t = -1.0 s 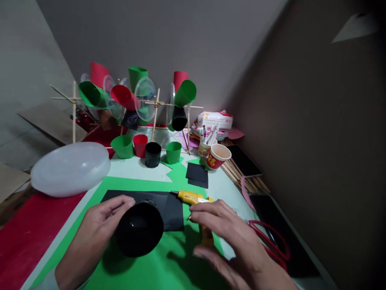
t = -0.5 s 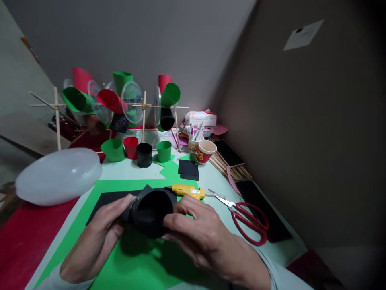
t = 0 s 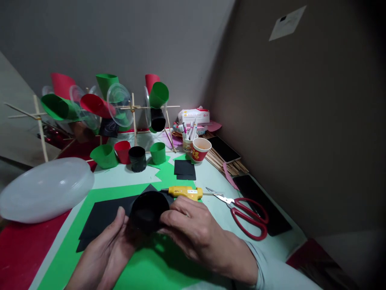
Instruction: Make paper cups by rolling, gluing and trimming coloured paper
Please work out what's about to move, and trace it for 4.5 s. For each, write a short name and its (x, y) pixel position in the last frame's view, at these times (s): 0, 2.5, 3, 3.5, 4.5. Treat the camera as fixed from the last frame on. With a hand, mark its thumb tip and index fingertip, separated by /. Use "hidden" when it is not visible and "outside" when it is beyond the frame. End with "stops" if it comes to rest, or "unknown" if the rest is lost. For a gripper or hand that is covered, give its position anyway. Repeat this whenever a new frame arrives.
black paper cup with square base: (149, 212) (152, 217) (152, 215) (152, 226) (150, 236)
right hand: (160, 231)/(159, 231) (159, 246)/(162, 236) (163, 244)/(164, 236) (160, 253)/(163, 246) (150, 278)/(143, 222)

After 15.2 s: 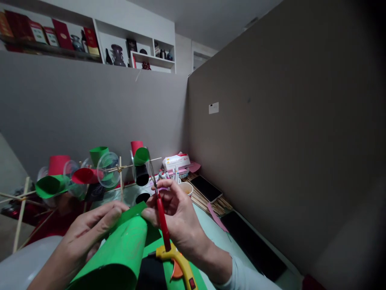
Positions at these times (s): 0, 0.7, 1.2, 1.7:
green paper cup with square base: (121, 251) (73, 264) (21, 278) (38, 271)
red-handled scissors: (160, 211) (144, 234) (128, 253) (131, 252)
right hand: (132, 221)/(155, 190) (112, 262)/(131, 231) outside/(124, 252) outside/(125, 252)

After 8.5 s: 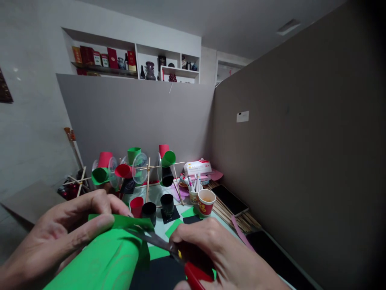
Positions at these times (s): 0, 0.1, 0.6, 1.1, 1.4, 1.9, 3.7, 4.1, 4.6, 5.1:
green paper cup with square base: hidden (110, 257) (116, 259) (114, 258) (109, 257) hidden hidden (125, 241) (124, 249) (119, 258)
red-handled scissors: (182, 259) (183, 259) (184, 258) (183, 254) (182, 255) (181, 255) (184, 240) (188, 239) (190, 241) (191, 246)
right hand: outside/(172, 266) outside/(173, 268) (168, 283)/(176, 271) (169, 276)/(172, 266) outside/(190, 267) (170, 272)/(184, 263) (177, 248)/(191, 250) (178, 250)/(197, 249) (186, 249)/(202, 253) (186, 254)/(201, 252)

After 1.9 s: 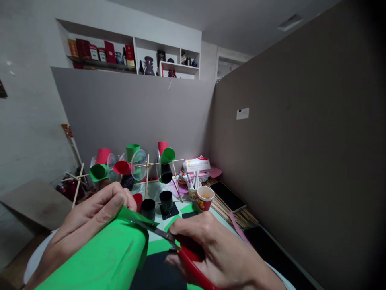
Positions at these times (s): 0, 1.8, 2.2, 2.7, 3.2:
green paper cup with square base: hidden hidden (124, 236) (123, 244) (119, 253)
red-handled scissors: (180, 250) (184, 235) (187, 234) (189, 236) (190, 240)
right hand: (169, 266)/(183, 257) (176, 243)/(190, 245) (177, 244)/(196, 244) (185, 244)/(200, 248) (185, 249)/(200, 246)

